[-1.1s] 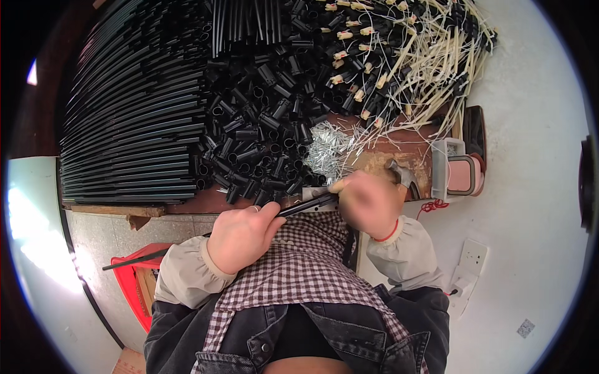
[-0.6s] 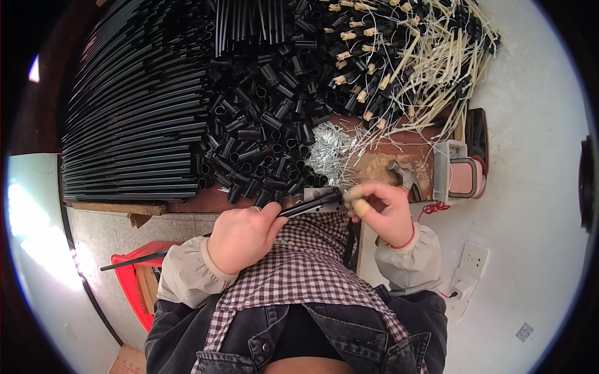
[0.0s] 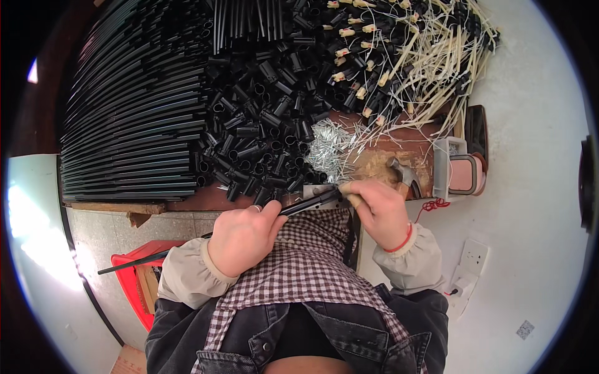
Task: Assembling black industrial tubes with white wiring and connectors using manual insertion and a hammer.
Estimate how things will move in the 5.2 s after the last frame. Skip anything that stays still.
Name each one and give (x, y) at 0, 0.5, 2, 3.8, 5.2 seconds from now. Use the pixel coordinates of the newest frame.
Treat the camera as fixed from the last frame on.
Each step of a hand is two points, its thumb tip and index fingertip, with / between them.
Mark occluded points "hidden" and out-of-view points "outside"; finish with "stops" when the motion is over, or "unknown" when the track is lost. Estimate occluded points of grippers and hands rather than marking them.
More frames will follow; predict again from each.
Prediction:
wooden-handled claw hammer: (404, 185) (404, 185) (383, 209) (396, 198) (396, 198)
black connector with white wiring: hidden hidden hidden (331, 151) (280, 260)
left hand: (276, 218)/(267, 217) (277, 218)/(267, 218) (271, 214)/(264, 211) (323, 112)/(337, 106) (273, 278)/(282, 274)
right hand: (351, 196)/(345, 188) (339, 199)/(333, 183) (377, 234)/(385, 204) (301, 227)/(281, 216) (286, 248)/(298, 247)

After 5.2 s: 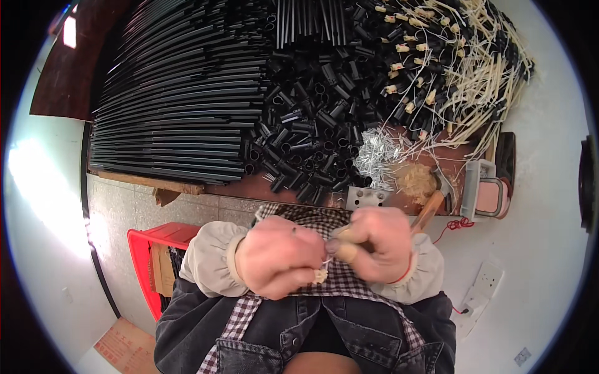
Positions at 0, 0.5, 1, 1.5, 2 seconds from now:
black connector with white wiring: (327, 254) (306, 265) (439, 213) (390, 222) (332, 244)
long black tube: hidden hidden (206, 137) (334, 233) (309, 248)
left hand: (317, 271)/(327, 268) (283, 236)/(293, 212) (213, 142)/(216, 125) (309, 240)/(330, 212) (328, 254)/(342, 231)
right hand: (333, 243)/(345, 244) (320, 274)/(311, 266) (491, 241)/(482, 220) (408, 230)/(405, 207) (347, 246)/(353, 223)

